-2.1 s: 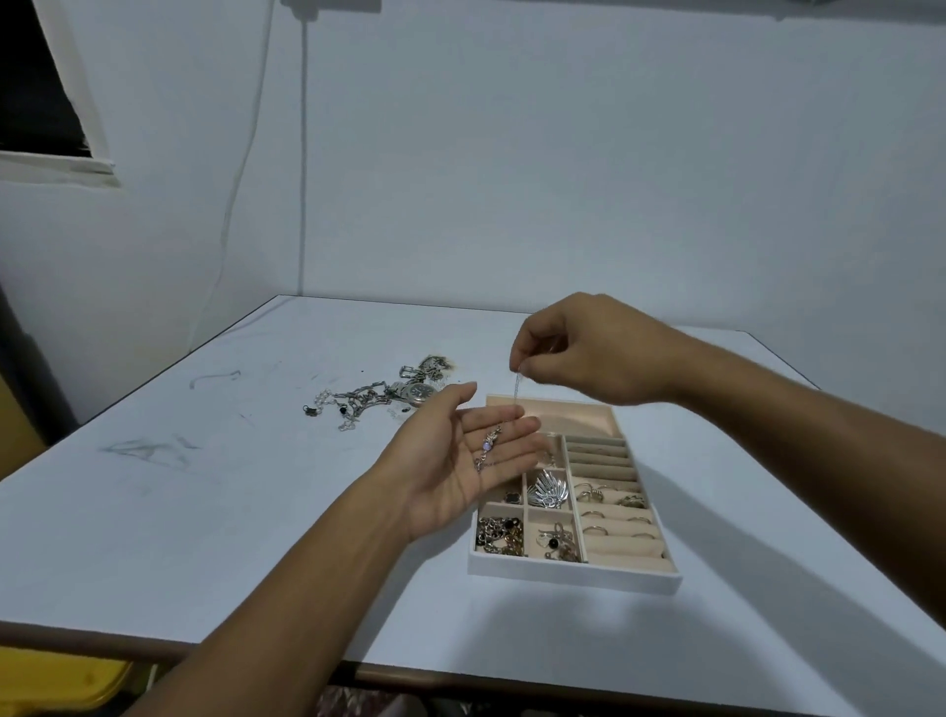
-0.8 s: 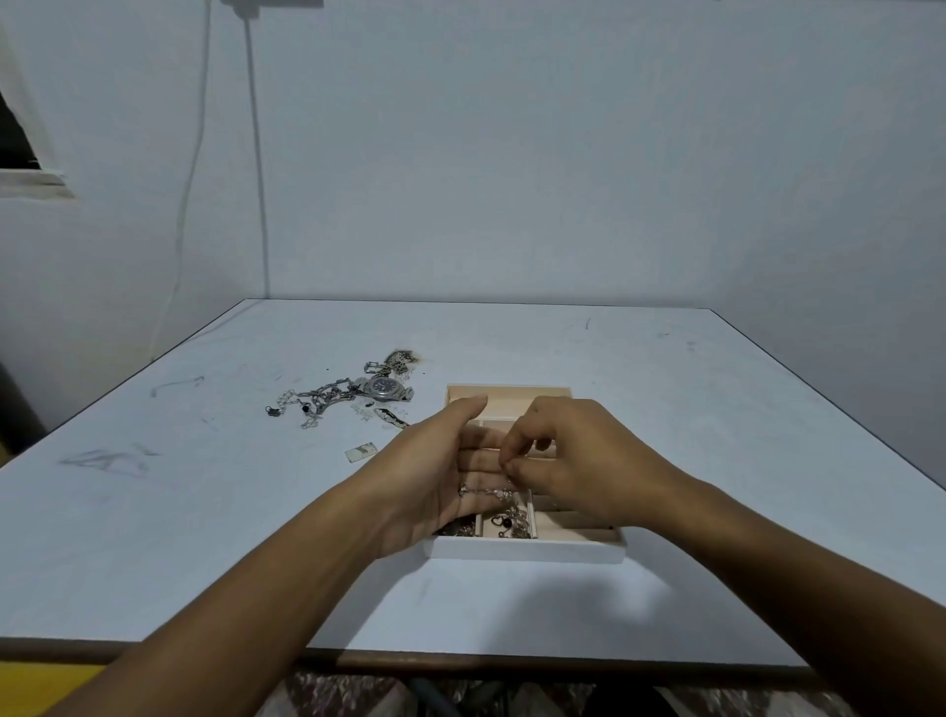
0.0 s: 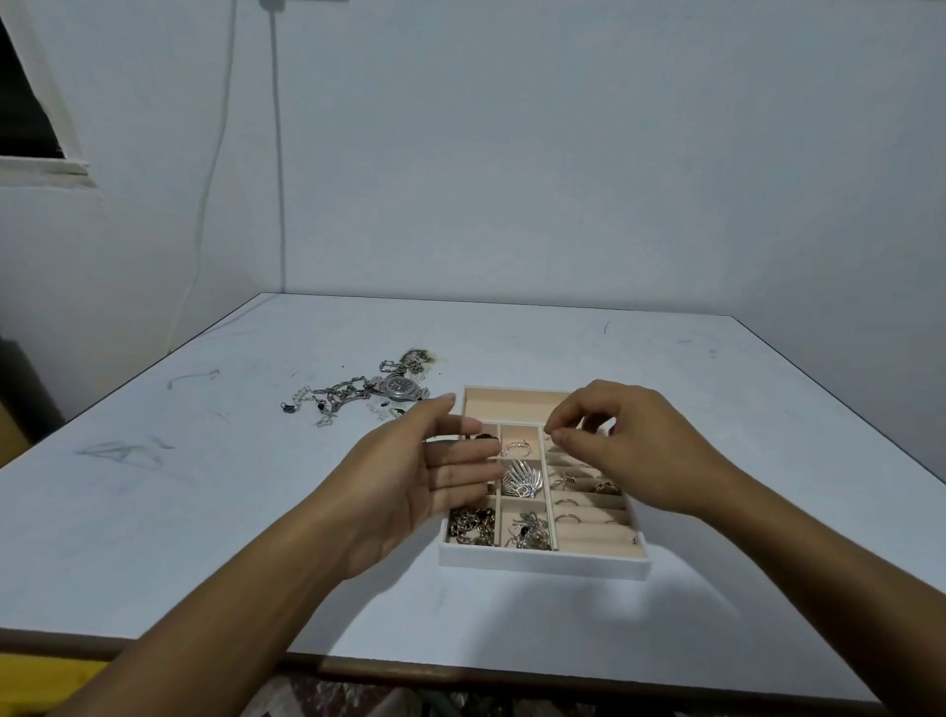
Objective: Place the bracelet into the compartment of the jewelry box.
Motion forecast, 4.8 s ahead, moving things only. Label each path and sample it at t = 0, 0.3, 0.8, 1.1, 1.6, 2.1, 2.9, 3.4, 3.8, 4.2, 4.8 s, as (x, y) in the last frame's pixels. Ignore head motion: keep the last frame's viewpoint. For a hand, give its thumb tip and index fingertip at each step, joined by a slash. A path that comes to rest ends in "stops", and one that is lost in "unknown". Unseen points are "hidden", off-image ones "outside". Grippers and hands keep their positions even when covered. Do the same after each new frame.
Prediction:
thin delicate chain bracelet: hidden hidden (407, 456) (403, 457) (403, 419) (414, 410) (476, 433) (523, 484) (539, 513) (530, 529) hidden
left hand: (454, 401)/(485, 431) (381, 391)/(411, 410) (338, 413)/(357, 412) (359, 429)/(370, 425) (382, 387)/(396, 387) (408, 389)/(428, 394) (462, 386)/(493, 417) (514, 415)/(540, 470) (513, 423)/(535, 478) (420, 434)/(434, 441) (284, 439)/(288, 429)
right hand: (554, 432)/(546, 435) (513, 422)/(506, 427) (421, 426)/(408, 416) (421, 434)/(412, 436) (415, 407)/(413, 406) (419, 397)/(418, 392) (476, 405)/(478, 409) (531, 458)/(534, 460) (542, 476)/(545, 480) (485, 436)/(481, 439) (289, 403)/(298, 389)

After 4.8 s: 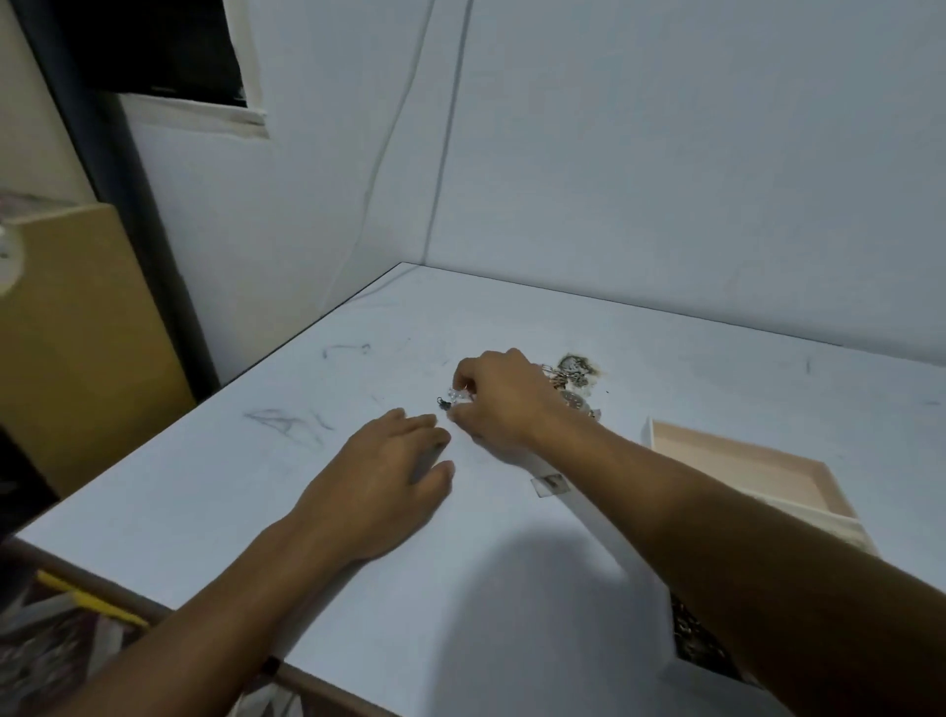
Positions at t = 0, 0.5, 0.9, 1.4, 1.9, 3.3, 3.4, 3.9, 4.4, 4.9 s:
pearl bracelet with black charm: (449, 399) (443, 390) (438, 382) (453, 368) (500, 346) (694, 479) (694, 494) (679, 541) (695, 543) (686, 563)
left hand: (455, 452)/(450, 435) (418, 438)/(431, 416) (426, 424)/(437, 401) (442, 396)/(436, 354) (509, 396)/(510, 373) (656, 440)/(697, 458) (665, 451)/(705, 472) (683, 493)/(712, 510) (675, 457)/(685, 484) (640, 450)/(655, 466)
right hand: (448, 402)/(455, 386) (447, 388)/(434, 399) (447, 360)/(435, 366) (463, 343)/(447, 327) (512, 312)/(488, 308) (784, 515)/(781, 522) (782, 513)/(785, 522) (743, 514)/(741, 525) (718, 500)/(714, 503) (706, 492)/(700, 498)

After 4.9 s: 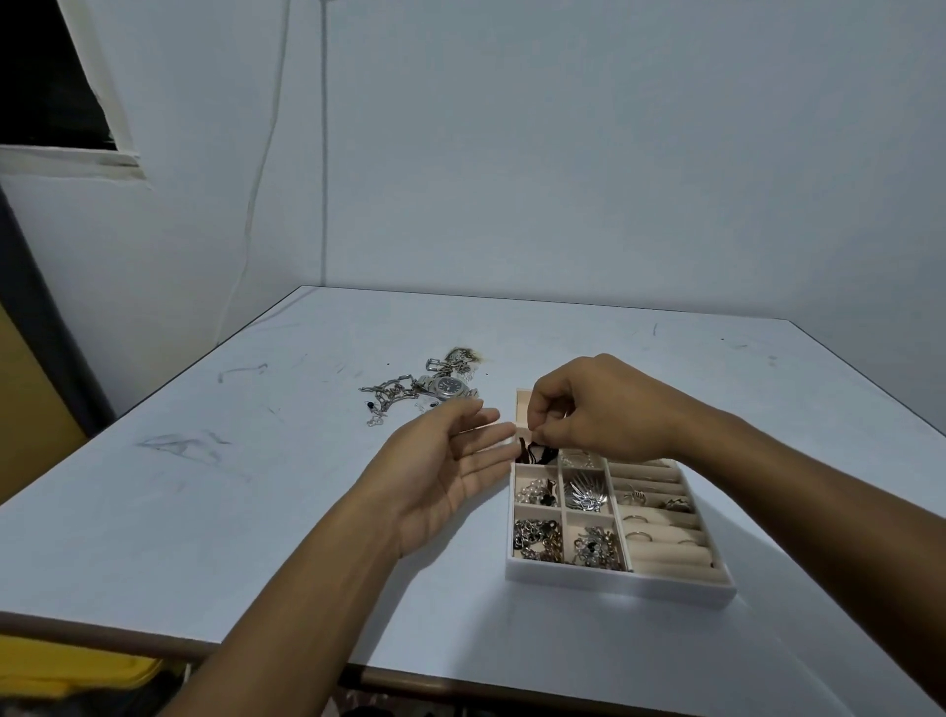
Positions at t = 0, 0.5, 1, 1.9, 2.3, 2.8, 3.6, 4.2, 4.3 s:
silver bracelet with heart charm and black bead: (375, 412) (375, 412) (375, 412) (393, 403) (403, 394) (428, 385) (528, 414) (581, 481) (581, 486)
left hand: (484, 407)/(503, 419) (365, 422)/(380, 427) (352, 454)/(362, 436) (348, 393)/(365, 390) (351, 373)/(383, 382) (389, 370)/(429, 381) (504, 364)/(557, 395) (569, 414)/(616, 471) (574, 422)/(620, 482)
right hand: (536, 431)/(530, 436) (436, 413)/(421, 395) (380, 406)/(373, 406) (390, 373)/(375, 359) (393, 359)/(377, 338) (407, 351)/(394, 328) (514, 361)/(497, 339) (597, 427)/(580, 410) (602, 442)/(587, 423)

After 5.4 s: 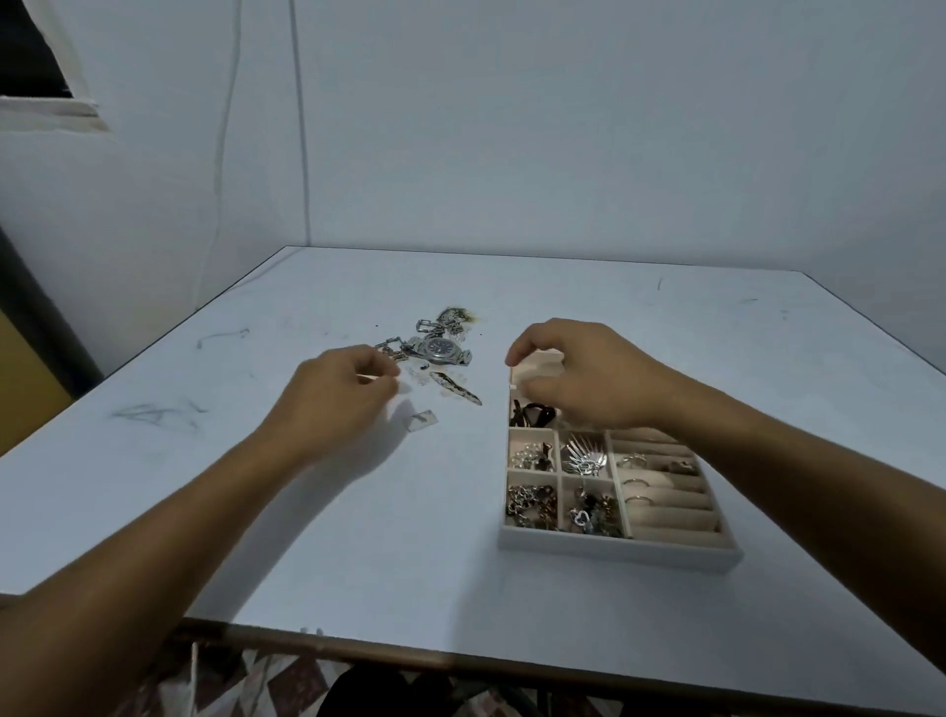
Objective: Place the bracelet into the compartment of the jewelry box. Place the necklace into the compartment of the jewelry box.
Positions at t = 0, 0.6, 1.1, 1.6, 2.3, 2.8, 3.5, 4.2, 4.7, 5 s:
long silver link chain necklace: (393, 349) (377, 355) (367, 354) (358, 351) (329, 275) (310, 273) (321, 245) (291, 183) (285, 159) (307, 177)
left hand: (395, 378)/(405, 380) (362, 344)/(370, 343) (339, 344)/(328, 351) (303, 352)/(319, 371) (241, 279)/(248, 284) (146, 223)/(150, 219) (68, 199)/(60, 192) (25, 219)/(19, 212) (50, 272)/(32, 262) (221, 314)/(221, 313)
right hand: (521, 378)/(504, 360) (397, 363)/(388, 351) (396, 344)/(401, 357) (396, 324)/(390, 330) (353, 258)/(338, 266) (326, 270)/(322, 286) (347, 257)/(347, 263) (316, 182)/(316, 190) (294, 138)/(297, 143) (296, 136)/(301, 145)

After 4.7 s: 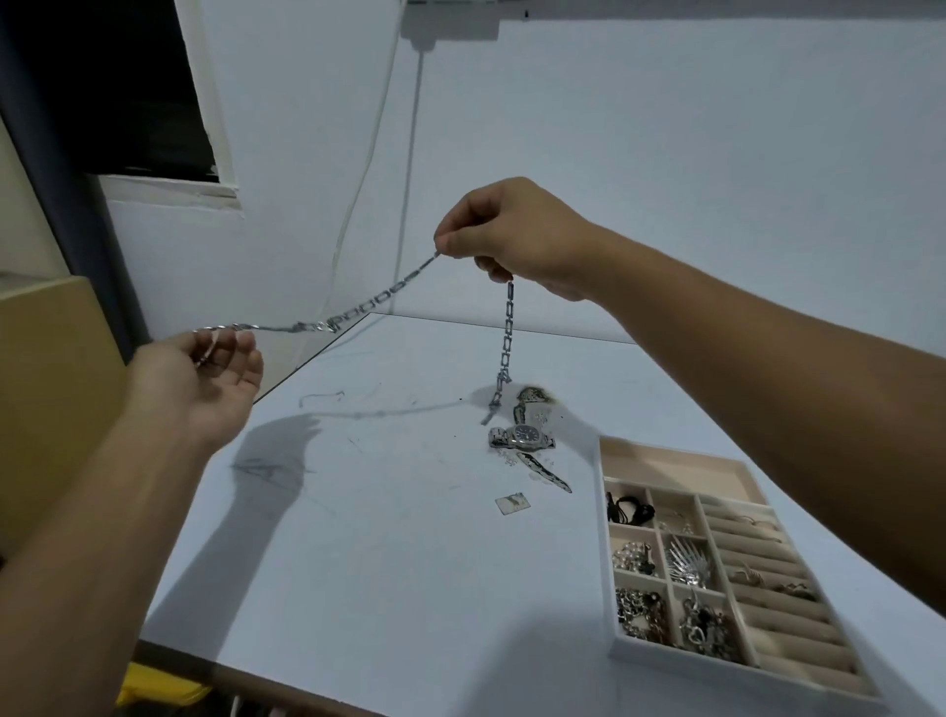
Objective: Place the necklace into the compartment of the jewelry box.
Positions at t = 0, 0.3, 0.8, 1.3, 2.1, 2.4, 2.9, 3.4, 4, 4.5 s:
long silver link chain necklace: (429, 262) (449, 279) (499, 244) (516, 245) (576, 264) (594, 275) (580, 292) (540, 414) (557, 379) (557, 391)
left hand: (217, 340)/(213, 334) (342, 385)/(348, 386) (480, 446)/(493, 456) (490, 482)/(512, 487) (358, 398)/(412, 371) (374, 420)/(435, 402) (391, 375)/(406, 371) (310, 343)/(325, 338) (500, 361)/(533, 392) (543, 392)/(579, 427)
right hand: (445, 248)/(444, 251) (455, 251)/(454, 256) (516, 183)/(504, 185) (547, 168)/(534, 156) (627, 247)/(617, 241) (647, 256)/(640, 248) (632, 273)/(620, 268) (650, 414)/(640, 424) (577, 314)/(582, 326) (560, 303)/(560, 312)

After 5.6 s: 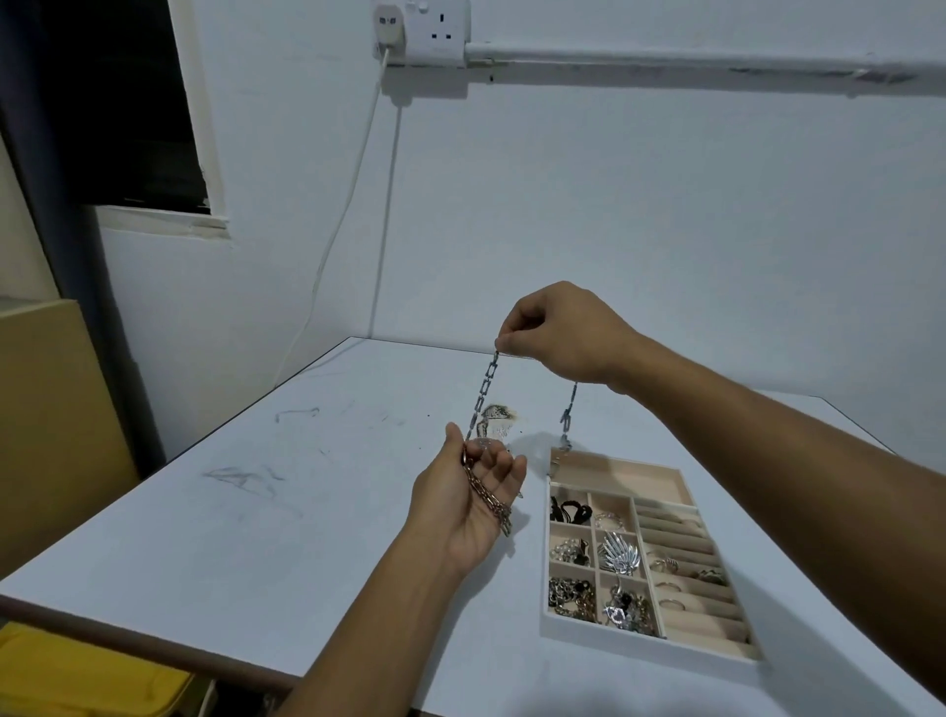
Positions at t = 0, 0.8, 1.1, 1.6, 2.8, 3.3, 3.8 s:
long silver link chain necklace: (475, 429) (447, 452) (452, 445) (453, 451) (501, 492) (484, 464) (490, 449)
left hand: (459, 417)/(481, 446) (418, 420)/(447, 410) (399, 403)/(424, 391) (402, 397)/(430, 392) (489, 446)/(503, 440) (459, 428)/(466, 429) (469, 412)/(480, 414)
right hand: (498, 339)/(500, 346) (489, 433)/(495, 438) (557, 489)/(561, 502) (576, 447)/(591, 464) (491, 432)/(499, 427) (513, 472)/(506, 469) (506, 467)/(517, 461)

